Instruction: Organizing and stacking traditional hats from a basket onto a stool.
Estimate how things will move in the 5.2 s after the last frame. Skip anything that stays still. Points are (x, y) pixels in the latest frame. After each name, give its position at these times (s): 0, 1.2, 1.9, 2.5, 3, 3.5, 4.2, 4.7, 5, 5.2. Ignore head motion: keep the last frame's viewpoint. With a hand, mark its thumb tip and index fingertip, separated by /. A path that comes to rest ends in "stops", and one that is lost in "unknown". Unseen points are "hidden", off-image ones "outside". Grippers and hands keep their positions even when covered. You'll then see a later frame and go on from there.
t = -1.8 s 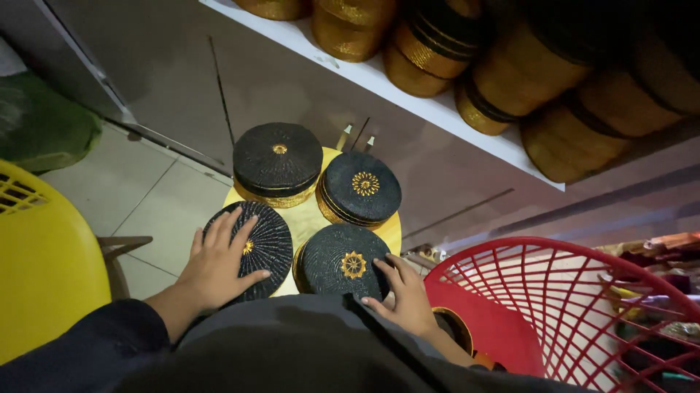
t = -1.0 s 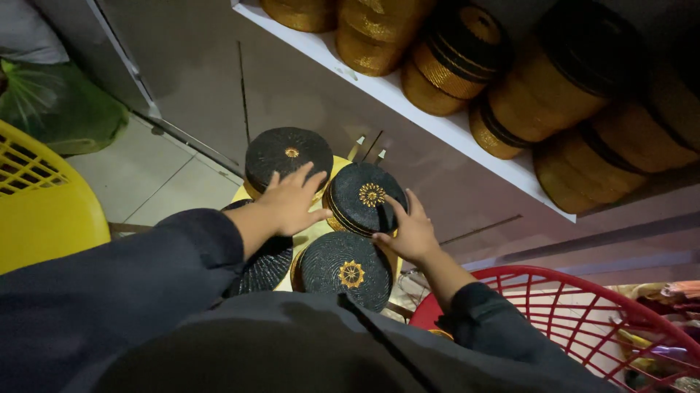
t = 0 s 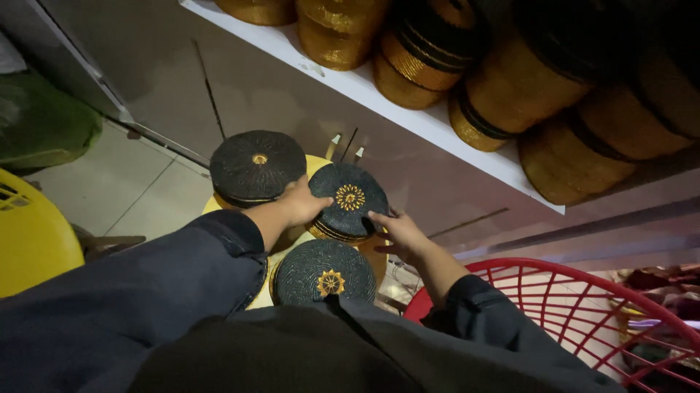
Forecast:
black and gold hat with petal emblem: (347, 202) (349, 196) (352, 125) (329, 76) (320, 114) (315, 131) (293, 93) (152, 80) (153, 125) (177, 178)
black and gold hat with star emblem: (324, 277) (324, 277) (324, 277) (324, 277) (324, 277) (324, 277) (324, 277) (315, 258) (322, 246) (328, 246)
left hand: (330, 202)/(304, 176) (339, 182)/(338, 195) (283, 80)/(298, 99) (259, 52)/(275, 41) (235, 123)/(250, 68) (246, 82)/(259, 105) (248, 56)/(282, 56) (65, 71)/(96, 54) (80, 129)/(123, 121) (112, 171)/(146, 172)
right hand: (370, 214)/(379, 209) (384, 199)/(390, 201) (441, 136)/(420, 144) (428, 111)/(383, 110) (370, 173)/(397, 98) (358, 174)/(386, 113) (327, 179)/(371, 123) (330, 278)/(311, 236) (344, 280)/(335, 217) (357, 279)/(341, 217)

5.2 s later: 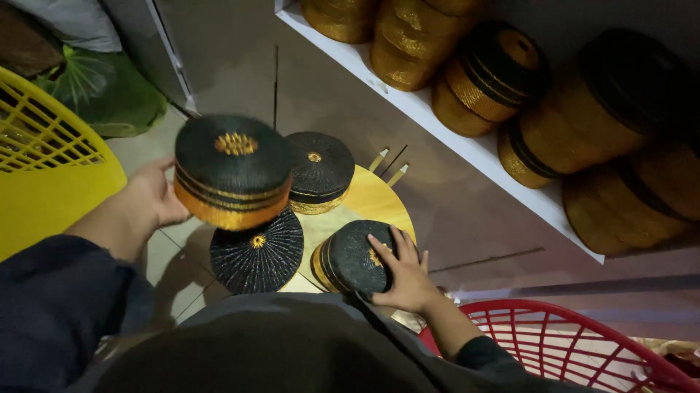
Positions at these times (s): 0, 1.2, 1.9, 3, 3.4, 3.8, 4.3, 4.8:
black and gold hat with petal emblem: (233, 170) (242, 146) (277, 82) (296, 112) (293, 127) (273, 119) (267, 86) (273, 92)
black and gold hat with star emblem: (357, 259) (434, 194) (456, 154) (401, 144) (389, 143) (361, 114) (333, 159) (423, 137)
left hand: (180, 155)/(207, 161) (179, 123)/(216, 127) (227, 13)/(278, 31) (321, 71)/(324, 83) (311, 74)/(319, 89) (280, 69)/(307, 76) (275, 66)/(300, 73) (194, 45)/(237, 48)
right hand: (375, 303)/(370, 238) (460, 200)/(452, 162) (528, 151)/(467, 124) (404, 172)/(455, 85) (396, 175)/(440, 76) (468, 101)/(441, 99) (422, 153)/(389, 146) (492, 151)/(433, 140)

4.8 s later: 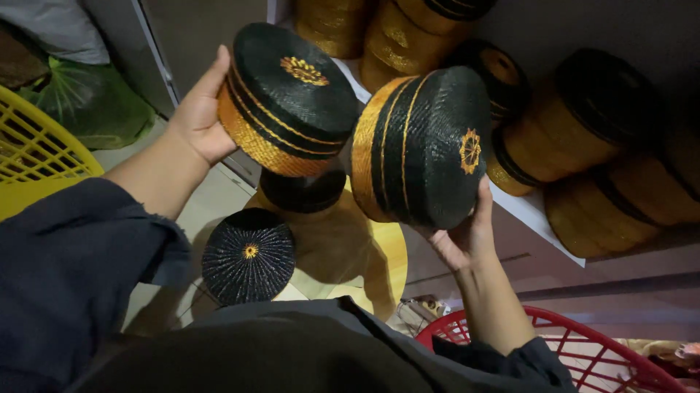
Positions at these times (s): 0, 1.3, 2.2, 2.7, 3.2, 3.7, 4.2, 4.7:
black and gold hat with petal emblem: (288, 99) (283, 100) (339, 162) (338, 188) (351, 188) (346, 175) (347, 177) (333, 154)
black and gold hat with star emblem: (421, 148) (420, 168) (429, 155) (405, 180) (421, 196) (424, 179) (419, 154) (420, 140)
left hand: (222, 48)/(260, 55) (287, 141)/(281, 119) (328, 125)/(358, 136) (344, 151)/(374, 162) (373, 146)/(402, 163) (376, 118)/(371, 102) (388, 124)/(382, 114) (386, 113)/(374, 99)
right hand: (487, 175)/(433, 160) (430, 221)/(482, 179) (471, 170)/(421, 159) (468, 188)/(420, 177) (487, 216)/(434, 197) (499, 215)/(448, 191) (493, 185)/(450, 166) (475, 165)/(443, 152)

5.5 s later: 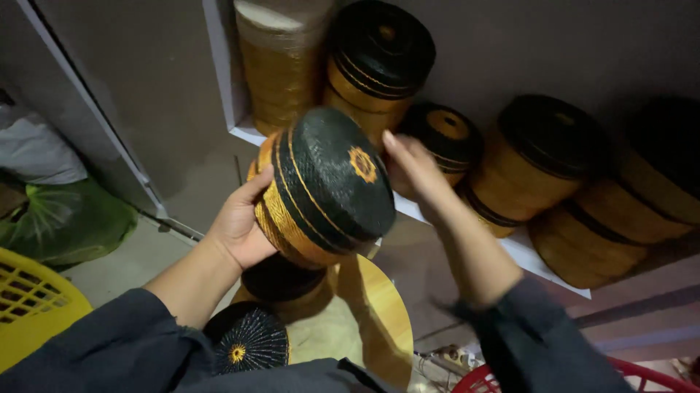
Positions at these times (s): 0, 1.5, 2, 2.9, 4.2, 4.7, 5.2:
black and gold hat with petal emblem: (260, 202) (250, 196) (255, 186) (239, 166) (290, 181) (292, 188) (281, 197)
black and gold hat with star emblem: (327, 187) (302, 174) (306, 170) (288, 161) (336, 170) (330, 178) (316, 184)
black and gold hat with thin ring emblem: (380, 57) (375, 63) (431, 67) (420, 170) (411, 165) (382, 167) (362, 166)
left hand: (270, 169)/(306, 170) (258, 157)/(296, 159) (272, 153)/(295, 147) (266, 152)/(277, 135) (315, 154)/(335, 148) (318, 167)/(338, 158) (301, 163)/(323, 158)
right hand: (388, 138)/(383, 140) (358, 67)/(382, 31) (446, 66)/(473, 45) (407, 230)/(458, 167) (444, 197)/(433, 168) (421, 192)/(411, 162) (419, 181)/(418, 151)

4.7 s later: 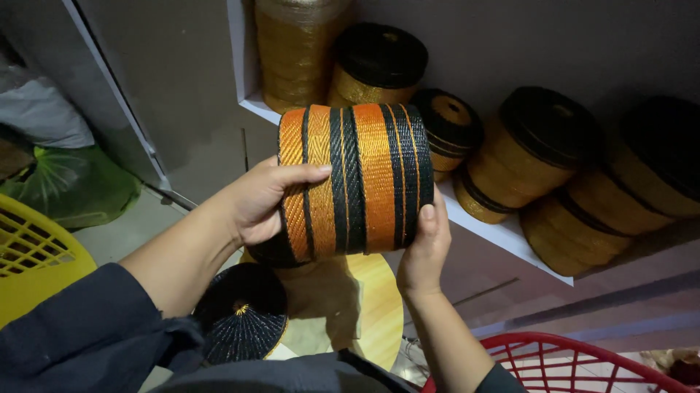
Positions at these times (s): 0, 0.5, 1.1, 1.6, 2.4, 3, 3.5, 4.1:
black and gold hat with petal emblem: (295, 188) (281, 195) (289, 221) (271, 211) (301, 225) (324, 316) (307, 304) (306, 277)
black and gold hat with star emblem: (336, 181) (319, 185) (324, 214) (304, 202) (323, 223) (333, 310) (316, 299) (312, 270)
black and gold hat with thin ring emblem: (393, 177) (370, 172) (369, 202) (344, 187) (376, 216) (369, 287) (352, 279) (350, 252)
black and orange hat with gold disc top: (444, 127) (444, 127) (444, 127) (444, 127) (444, 127) (444, 127) (444, 127) (396, 73)
left hand: (325, 169)/(347, 161) (307, 163)/(331, 159) (318, 191)/(338, 192) (294, 180)/(318, 186) (322, 212)/(333, 201) (350, 276)/(351, 280) (343, 271)/(327, 242) (386, 185)/(382, 191)
right hand: (429, 206)/(422, 173) (428, 193)/(430, 161) (423, 192)/(449, 138) (429, 202)/(454, 147) (437, 237)/(405, 237) (393, 304)/(404, 303) (385, 298)/(395, 303) (428, 172)/(431, 127)

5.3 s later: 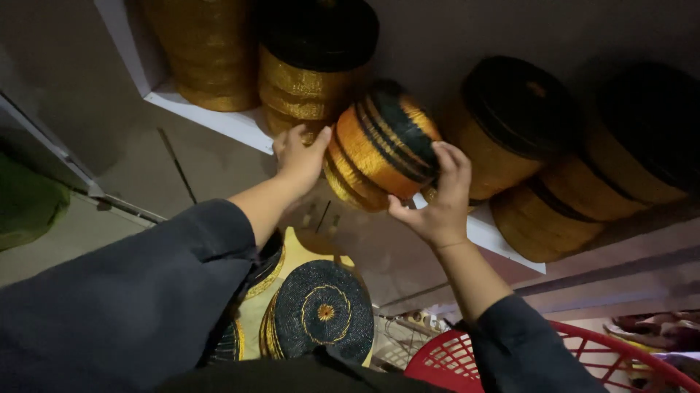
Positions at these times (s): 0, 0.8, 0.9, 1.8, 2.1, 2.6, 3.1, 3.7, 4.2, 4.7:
black and gold hat with petal emblem: (266, 333) (266, 333) (266, 333) (266, 333) (266, 333) (266, 333) (266, 333) (266, 333) (284, 348) (287, 372)
black and gold hat with star emblem: (272, 327) (272, 327) (272, 327) (272, 327) (272, 327) (272, 327) (272, 327) (272, 327) (293, 345) (306, 369)
black and gold hat with thin ring emblem: (322, 313) (322, 313) (322, 313) (322, 313) (322, 313) (322, 313) (322, 313) (322, 313) (335, 313) (351, 336)
black and orange hat with gold disc top: (388, 140) (391, 208) (397, 212) (480, 212) (487, 208) (477, 192) (472, 209) (414, 263) (404, 287) (420, 307)
short stack of gold hats with black top: (353, 181) (328, 169) (332, 173) (354, 156) (359, 157) (372, 160) (384, 139) (403, 135) stops
left hand: (326, 131)/(301, 125) (355, 162)/(369, 145) (359, 171)/(371, 150) (276, 114)/(341, 116) (298, 123)/(334, 139) (376, 195)/(324, 143) (365, 159)/(360, 114) (332, 237)/(296, 215) (295, 240)/(314, 257) (329, 266)/(323, 282)
right hand: (393, 198)/(434, 145) (438, 168)/(413, 129) (439, 163)/(416, 127) (557, 205)/(503, 166) (566, 210)/(516, 169) (541, 200)/(506, 167) (522, 215)/(493, 184) (430, 237)/(450, 214) (428, 261)/(441, 241) (453, 269)/(427, 266)

